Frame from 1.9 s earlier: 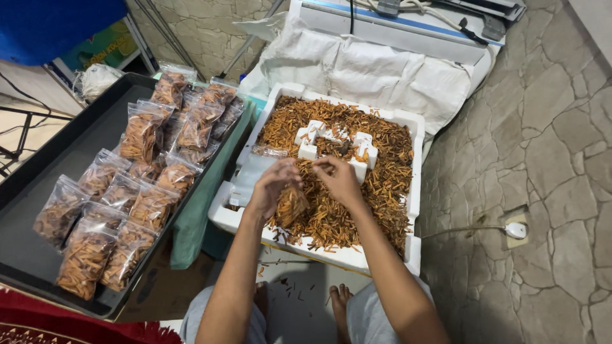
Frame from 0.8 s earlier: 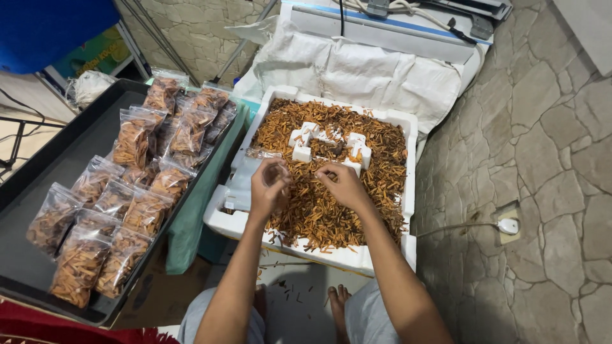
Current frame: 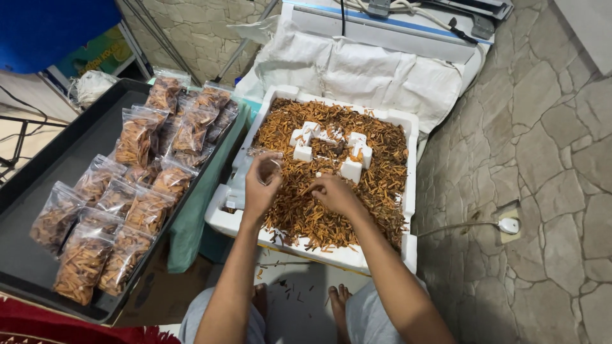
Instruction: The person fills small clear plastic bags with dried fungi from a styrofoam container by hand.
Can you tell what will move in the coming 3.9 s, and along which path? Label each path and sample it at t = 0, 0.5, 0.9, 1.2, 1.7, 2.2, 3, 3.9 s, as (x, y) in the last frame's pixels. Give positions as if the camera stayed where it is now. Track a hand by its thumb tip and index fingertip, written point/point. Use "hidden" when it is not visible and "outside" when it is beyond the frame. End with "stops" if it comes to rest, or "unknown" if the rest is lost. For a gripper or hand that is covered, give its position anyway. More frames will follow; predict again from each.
clear plastic bag of dried fungi: (271, 182) (275, 183) (279, 196) (285, 195) (285, 192) (289, 202) (287, 196) (274, 188)
left hand: (281, 180)/(277, 156) (285, 185)/(283, 160) (288, 182)/(285, 162) (287, 178)/(287, 160) (288, 176)/(286, 158) (298, 188)/(303, 169) (295, 186)/(296, 165) (283, 177)/(277, 158)
right hand: (314, 192)/(309, 190) (310, 197)/(307, 191) (309, 184)/(307, 180) (311, 192)/(307, 190) (310, 199)/(308, 191) (311, 171)/(308, 164) (320, 175)/(313, 171) (317, 187)/(316, 183)

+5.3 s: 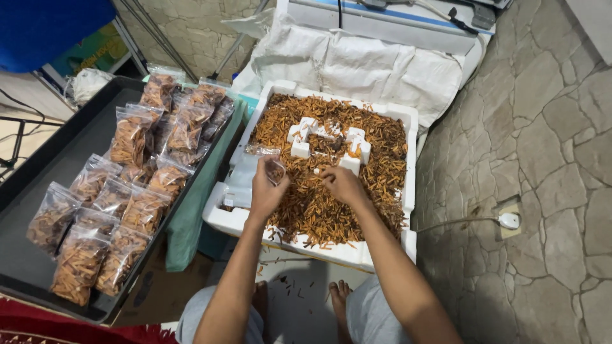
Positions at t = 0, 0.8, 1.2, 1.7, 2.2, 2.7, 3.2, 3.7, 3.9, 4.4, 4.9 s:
clear plastic bag of dried fungi: (275, 179) (268, 174) (258, 173) (254, 174) (257, 174) (256, 175) (262, 175) (274, 195) (290, 203) (292, 203) (274, 180)
left hand: (287, 180)/(278, 158) (280, 175)/(270, 154) (268, 172)/(256, 153) (265, 174)/(253, 154) (266, 173)/(254, 153) (268, 173)/(257, 154) (273, 174)/(263, 154) (282, 185)/(283, 164) (290, 196)/(303, 174) (296, 193)/(306, 170) (282, 171)/(273, 152)
right hand: (326, 183)/(320, 179) (308, 195)/(306, 189) (310, 188)/(308, 183) (294, 204)/(295, 201) (287, 232)/(291, 213) (309, 183)/(309, 177) (320, 183)/(314, 180) (310, 179)/(309, 176) (300, 175)/(299, 170) (318, 167)/(315, 162) (319, 186)/(321, 183)

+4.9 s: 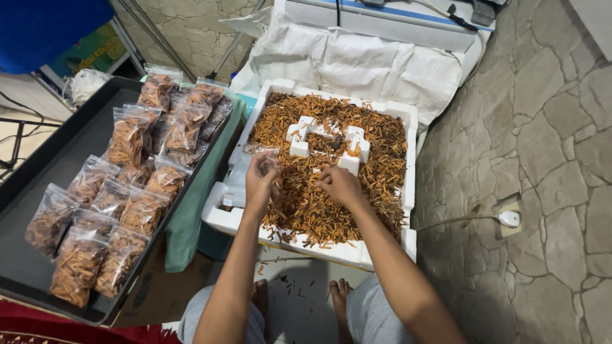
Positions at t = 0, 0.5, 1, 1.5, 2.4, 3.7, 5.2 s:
clear plastic bag of dried fungi: (272, 181) (271, 182) (275, 191) (288, 204) (267, 180) (266, 181) (280, 200)
left hand: (280, 172)/(271, 152) (281, 173)/(273, 153) (285, 177)/(280, 159) (298, 201)/(306, 180) (274, 170)/(264, 152) (272, 171)/(266, 152) (289, 192)/(297, 169)
right hand: (317, 186)/(319, 183) (316, 184)/(314, 185) (312, 184)/(310, 181) (304, 176)/(297, 172) (314, 193)/(311, 189) (309, 203)/(313, 196) (306, 182)/(304, 176)

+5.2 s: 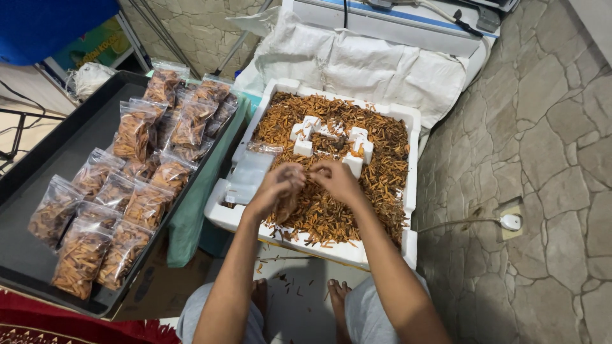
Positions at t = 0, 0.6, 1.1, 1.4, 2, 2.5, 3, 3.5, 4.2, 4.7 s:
clear plastic bag of dried fungi: (286, 198) (295, 203) (276, 178) (277, 176) (279, 177) (281, 177) (290, 199) (296, 203) (284, 172) (283, 169)
left hand: (295, 190)/(304, 168) (303, 191)/(312, 172) (286, 176)/(281, 156) (289, 176)/(284, 155) (290, 176)/(286, 156) (293, 176)/(288, 156) (299, 188)/(306, 169) (305, 195)/(316, 175) (294, 170)/(286, 150) (294, 169)/(287, 149)
right hand: (312, 182)/(310, 175) (322, 165)/(319, 160) (329, 191)/(326, 190) (323, 188)/(324, 186) (316, 187)/(315, 185) (318, 188)/(317, 190) (307, 166)/(305, 162) (317, 171)/(315, 166) (310, 207)/(305, 192) (316, 198)/(312, 189)

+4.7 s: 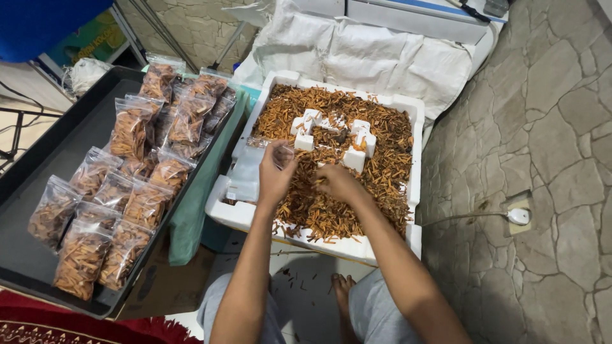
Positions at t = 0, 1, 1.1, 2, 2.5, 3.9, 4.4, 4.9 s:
clear plastic bag of dried fungi: (283, 163) (272, 168) (273, 169) (276, 169) (276, 168) (290, 200) (265, 165) (268, 163)
left hand: (295, 163)/(287, 143) (282, 170)/(275, 151) (282, 170)/(275, 150) (285, 168)/(279, 149) (286, 169)/(280, 149) (297, 193)/(316, 171) (274, 163)/(264, 139) (279, 160)/(268, 137)
right hand: (318, 191)/(314, 183) (341, 185)/(338, 180) (341, 186)/(339, 182) (292, 186)/(293, 186) (292, 188)/(293, 188) (306, 164)/(303, 161) (314, 183)/(310, 181) (298, 182)/(301, 173)

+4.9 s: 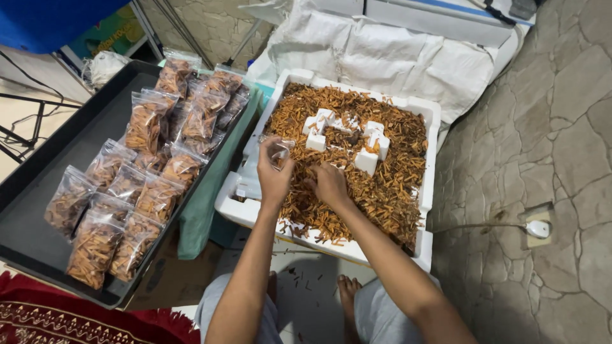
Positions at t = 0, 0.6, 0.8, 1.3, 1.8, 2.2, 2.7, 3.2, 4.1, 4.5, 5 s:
clear plastic bag of dried fungi: (279, 162) (277, 162) (278, 164) (278, 162) (277, 162) (275, 162) (276, 162) (273, 163) (282, 174) (301, 199) (319, 202)
left hand: (290, 160)/(280, 137) (289, 163)/(279, 139) (289, 163)/(280, 139) (288, 163)/(278, 140) (288, 163)/(279, 140) (287, 162)/(278, 139) (287, 164)/(277, 140) (283, 164)/(274, 141) (292, 173)/(291, 151) (314, 192)/(322, 166) (322, 192)/(332, 170)
right hand: (308, 182)/(311, 173) (323, 178)/(321, 173) (324, 181)/(319, 177) (316, 192)/(321, 188) (311, 183)/(312, 181) (310, 182)/(315, 180) (291, 212)/(303, 211) (299, 214)/(304, 216) (307, 190)/(298, 179) (315, 177)/(310, 167) (323, 177)/(324, 173)

